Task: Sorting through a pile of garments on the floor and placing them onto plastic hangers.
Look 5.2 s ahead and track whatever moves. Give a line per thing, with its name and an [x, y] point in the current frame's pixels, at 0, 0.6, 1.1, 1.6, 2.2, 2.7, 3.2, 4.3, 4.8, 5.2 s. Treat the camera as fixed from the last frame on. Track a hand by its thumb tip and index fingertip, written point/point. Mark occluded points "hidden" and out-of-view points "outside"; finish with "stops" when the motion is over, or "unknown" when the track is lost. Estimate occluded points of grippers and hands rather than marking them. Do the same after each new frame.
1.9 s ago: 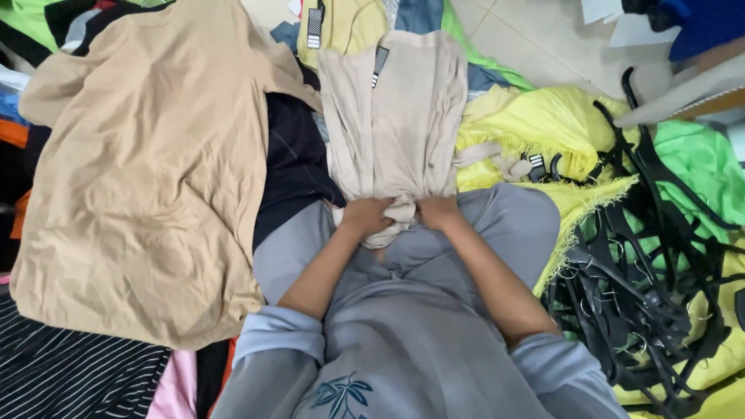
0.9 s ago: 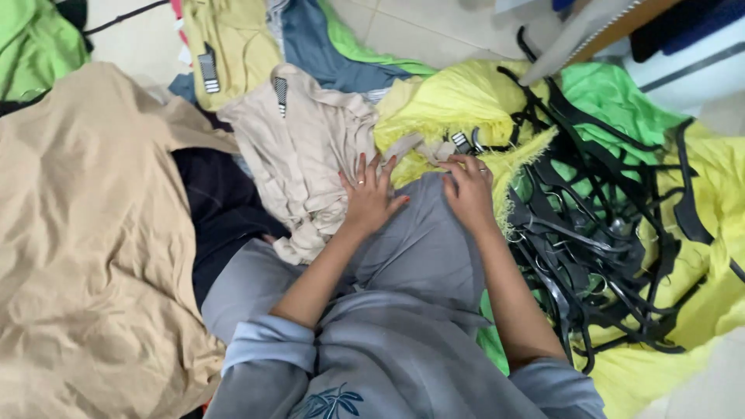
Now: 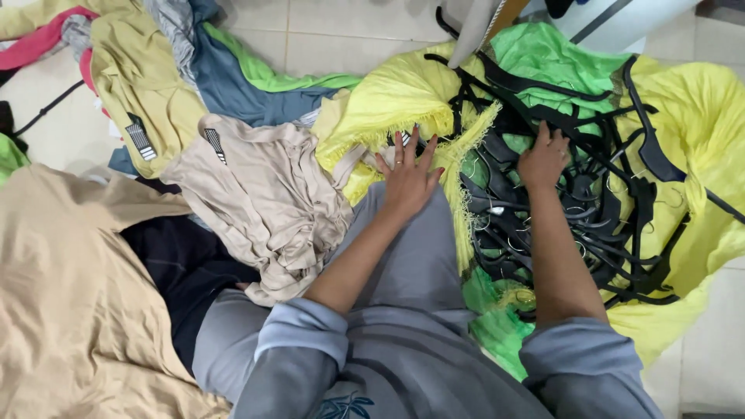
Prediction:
black plastic hanger: [556, 126] [529, 128] [494, 76] [474, 113] [485, 132] [484, 124] [464, 121] [281, 151] [255, 136] [272, 133]
left hand: [441, 166]/[436, 136] [414, 167]/[401, 138] [395, 175]/[386, 150] [406, 153]/[387, 123] [406, 113]/[418, 98] [406, 114]/[419, 102] [385, 129]/[397, 121] [211, 186]/[192, 173] [207, 166]/[185, 153] [195, 175]/[186, 163]
right hand: [528, 150]/[543, 122] [562, 173]/[562, 155] [528, 148]/[531, 130] [521, 179]/[519, 160] [533, 179]/[529, 162] [543, 157]/[533, 141] [528, 143]/[517, 130] [315, 162]/[312, 156] [289, 144]/[285, 137] [303, 140]/[298, 134]

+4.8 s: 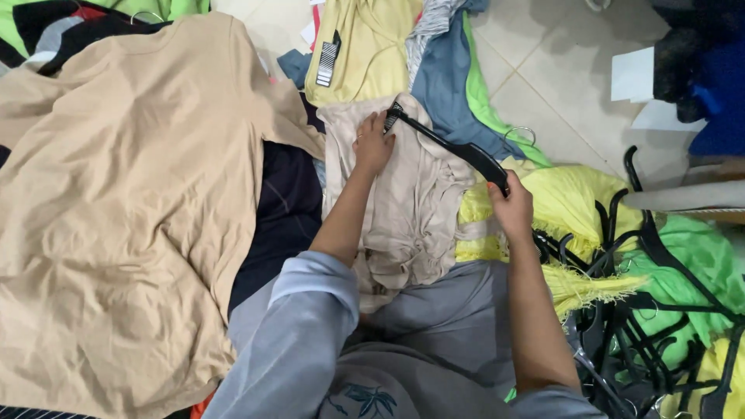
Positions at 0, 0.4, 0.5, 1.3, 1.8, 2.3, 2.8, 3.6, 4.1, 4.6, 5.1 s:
light beige button cardigan: [402, 204] [402, 198] [403, 198] [374, 246] [355, 236] [368, 232] [379, 227] [296, 259] [195, 196] [205, 156] [212, 127]
black plastic hanger: [471, 156] [483, 163] [478, 169] [419, 175] [347, 134] [335, 162] [368, 139] [316, 115] [167, 78] hidden hidden
left hand: [393, 137]/[385, 113] [379, 136]/[381, 121] [375, 135]/[373, 127] [395, 197]/[392, 159] [284, 186]/[284, 171] [266, 198]/[267, 180] [319, 183]/[316, 168] [204, 219]/[183, 186] [47, 132]/[51, 110] unknown
right hand: [494, 186]/[494, 177] [504, 190]/[503, 182] [500, 197]/[499, 187] [444, 200]/[441, 186] [395, 203]/[397, 172] [421, 179]/[429, 170] [461, 200]/[462, 189] [369, 163]/[349, 155] [253, 172]/[219, 134] [286, 207]/[269, 172] [345, 209]/[327, 184]

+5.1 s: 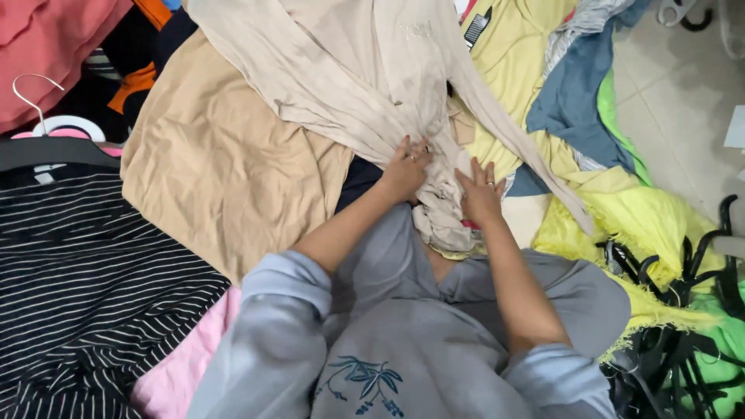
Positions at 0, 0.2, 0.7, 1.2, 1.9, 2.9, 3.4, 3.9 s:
light beige button cardigan: [378, 81] [378, 89] [272, 174] [289, 146] [296, 137] [287, 145] stops
left hand: [414, 193]/[429, 169] [409, 187]/[427, 177] [48, 204]/[36, 170] [290, 174]/[282, 150] [537, 249]/[551, 234] [307, 149]/[280, 126] [357, 154]/[340, 122] [514, 219]/[530, 191]
right hand: [466, 200]/[458, 171] [455, 205]/[449, 195] [286, 287]/[268, 263] [360, 206]/[347, 186] [583, 282]/[601, 260] [389, 189]/[375, 156] [461, 176]/[463, 143] [563, 190]/[585, 146]

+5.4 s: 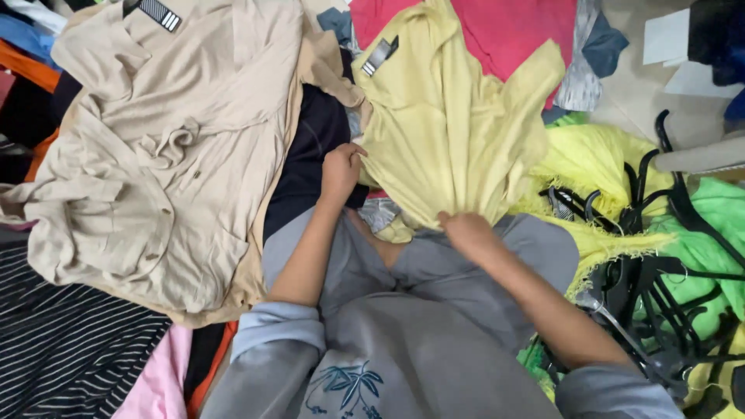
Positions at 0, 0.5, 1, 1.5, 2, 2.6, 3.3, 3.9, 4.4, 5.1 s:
pale yellow long-sleeve shirt: [448, 128] [412, 203] [418, 204] [412, 220] [403, 222] [400, 222] [407, 216] [424, 224] [415, 225] [415, 225]
left hand: [353, 155]/[364, 156] [412, 245]/[417, 223] [417, 262]/[422, 245] [430, 285]/[447, 277] [439, 302]/[448, 290] [438, 309]/[449, 294] [436, 324]/[454, 298] [409, 208]/[412, 184] [430, 226]/[434, 204] [583, 316]/[608, 296]
right hand: [451, 222]/[448, 222] [427, 201]/[421, 188] [456, 222]/[458, 204] [449, 210]/[451, 183] [417, 183]/[414, 167] [405, 194]/[390, 177] [419, 173]/[421, 171] [440, 208]/[446, 184] [449, 220]/[456, 190] [594, 303]/[606, 286]

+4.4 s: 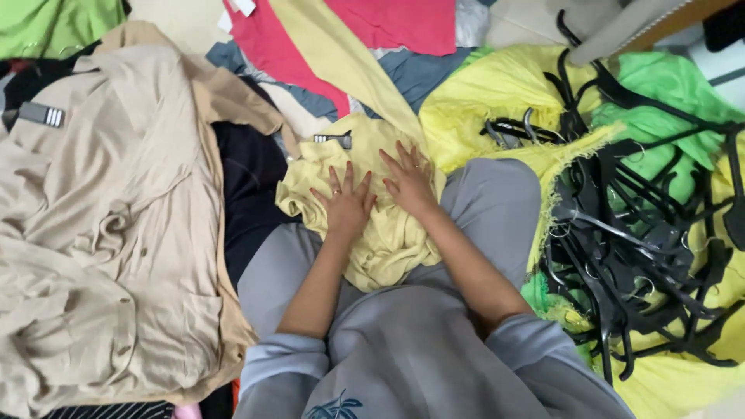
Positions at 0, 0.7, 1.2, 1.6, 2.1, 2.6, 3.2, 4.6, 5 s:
pale yellow long-sleeve shirt: [367, 209] [367, 209] [367, 209] [367, 209] [367, 209] [393, 208] [389, 211] [358, 219] [364, 217]
black plastic hanger: hidden [656, 168] [644, 175] [716, 139] [642, 83] [464, 121] [446, 116] [311, 149] [298, 170]
left hand: [374, 196]/[369, 175] [537, 212]/[549, 185] [537, 214]/[551, 191] [536, 215]/[550, 192] [447, 169]/[447, 156] [361, 174]/[346, 158] [341, 163]/[340, 156] [283, 197]/[281, 186] [261, 211]/[258, 201]
right hand: [387, 182]/[380, 153] [542, 197]/[544, 176] [618, 204]/[647, 192] [691, 194]/[703, 183] [665, 143]/[671, 121] [518, 138]/[508, 123] [504, 128]/[493, 116] [367, 168]/[381, 159] [430, 128]/[436, 117]

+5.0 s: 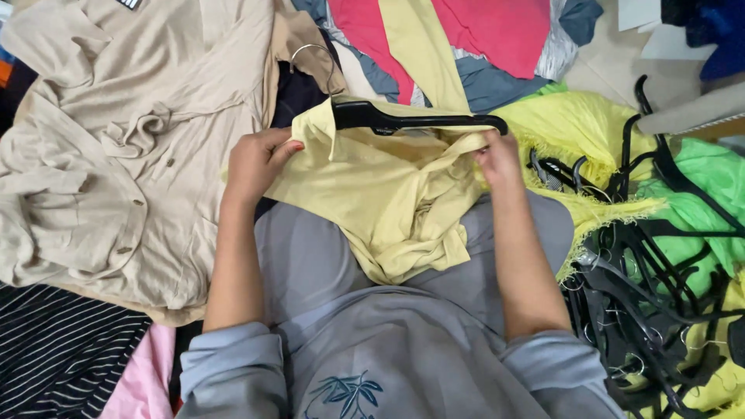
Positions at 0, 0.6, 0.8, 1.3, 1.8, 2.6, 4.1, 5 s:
pale yellow long-sleeve shirt: [390, 192] [408, 162] [426, 153] [406, 189] [284, 160] [184, 40] [83, 175] [149, 127]
black plastic hanger: [361, 114] [412, 66] [436, 84] [442, 140] [246, 70] hidden hidden outside
left hand: [302, 146]/[301, 136] [362, 112]/[346, 106] [389, 124]/[377, 112] [372, 150]/[371, 131] [147, 149]/[156, 125] [51, 13]/outside outside [172, 126]/[148, 102]
right hand: [481, 130]/[489, 121] [423, 180]/[416, 165] [396, 182]/[387, 164] [509, 153]/[498, 134] [348, 47]/[320, 48] [232, 67]/[190, 41] [171, 295]/[145, 287] [378, 46]/[392, 27]

